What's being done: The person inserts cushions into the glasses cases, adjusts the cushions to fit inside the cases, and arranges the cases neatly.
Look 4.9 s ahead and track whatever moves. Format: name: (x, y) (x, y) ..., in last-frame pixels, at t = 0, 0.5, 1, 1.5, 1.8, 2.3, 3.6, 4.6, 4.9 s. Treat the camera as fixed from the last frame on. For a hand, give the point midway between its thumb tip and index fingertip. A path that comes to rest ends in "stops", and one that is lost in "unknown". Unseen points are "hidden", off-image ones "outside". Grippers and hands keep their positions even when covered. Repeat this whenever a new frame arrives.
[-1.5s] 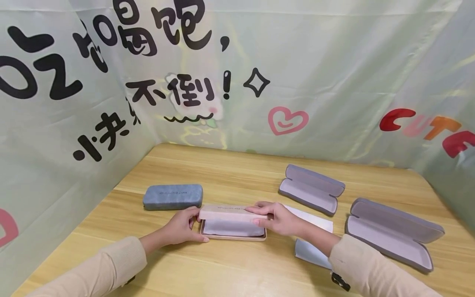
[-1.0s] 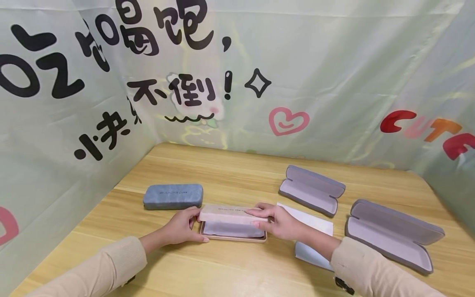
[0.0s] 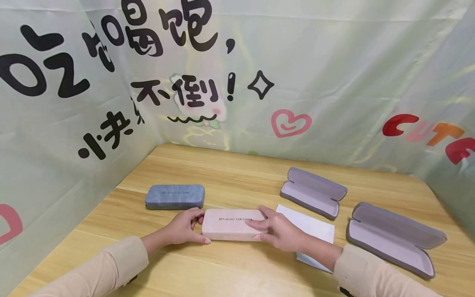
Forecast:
left hand: (213, 233) (213, 233) (210, 236) (205, 234) (202, 233) (200, 229) (253, 207) (284, 207) (288, 208)
right hand: (254, 230) (254, 234) (253, 233) (248, 232) (244, 232) (248, 229) (308, 222) (323, 226) (323, 225)

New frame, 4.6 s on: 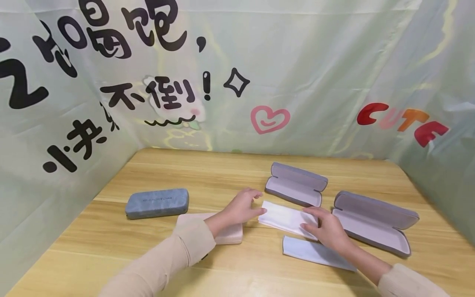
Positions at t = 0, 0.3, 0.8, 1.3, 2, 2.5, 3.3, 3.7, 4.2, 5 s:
white cloth cushion: (288, 219) (289, 220) (289, 220) (289, 220) (288, 220) (288, 217) (294, 191) (295, 184) (295, 184) (296, 193)
left hand: (268, 203) (273, 204) (273, 208) (274, 212) (272, 210) (272, 205) (276, 186) (280, 180) (280, 179) (278, 187)
right hand: (307, 218) (307, 218) (309, 217) (309, 219) (310, 223) (313, 225) (320, 196) (320, 188) (319, 189) (320, 192)

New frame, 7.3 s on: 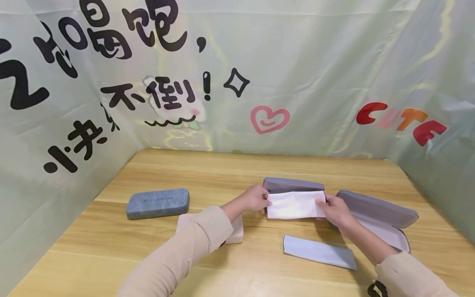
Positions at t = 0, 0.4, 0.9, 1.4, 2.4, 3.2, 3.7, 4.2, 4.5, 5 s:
purple-gray glasses case with glasses logo: (294, 188) (293, 190) (292, 192) (291, 201) stops
left hand: (272, 206) (271, 208) (270, 212) (271, 203) (261, 200) (262, 201) (265, 198) (268, 195) (268, 199) (272, 206)

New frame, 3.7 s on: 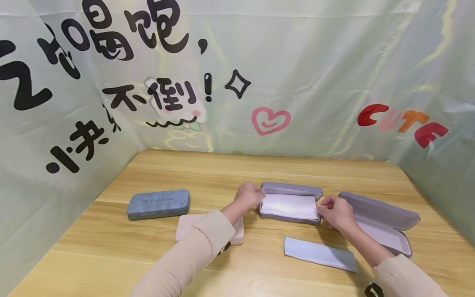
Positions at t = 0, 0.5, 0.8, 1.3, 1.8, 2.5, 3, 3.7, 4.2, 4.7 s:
left hand: (266, 199) (268, 196) (269, 201) (272, 208) (270, 206) (271, 213) (269, 215) stops
right hand: (326, 209) (325, 200) (324, 195) (323, 196) (325, 199) (324, 196) (320, 194) (317, 193) (315, 195) (314, 197)

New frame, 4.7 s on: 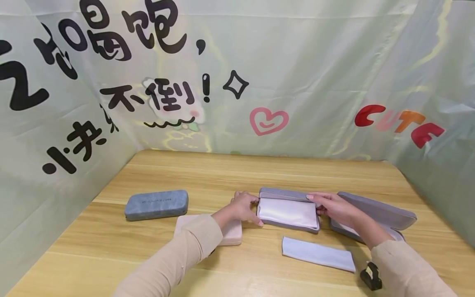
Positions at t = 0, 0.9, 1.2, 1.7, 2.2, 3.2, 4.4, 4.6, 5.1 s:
right hand: (312, 197) (310, 204) (309, 205) (308, 206) (306, 207) (307, 210) (305, 220) (305, 220) (299, 218)

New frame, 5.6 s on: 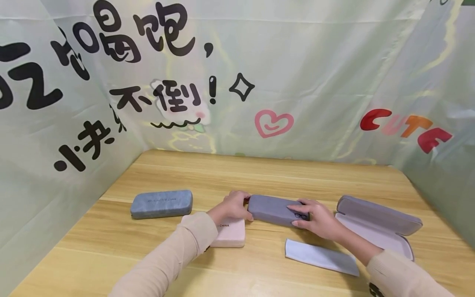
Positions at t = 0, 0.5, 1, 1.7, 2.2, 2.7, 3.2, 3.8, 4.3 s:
left hand: (257, 210) (252, 209) (251, 209) (256, 193) (270, 192) (286, 209) (295, 227) (298, 241) (298, 244)
right hand: (295, 215) (289, 212) (287, 212) (295, 211) (314, 212) (326, 221) (336, 235) (339, 248) (342, 254)

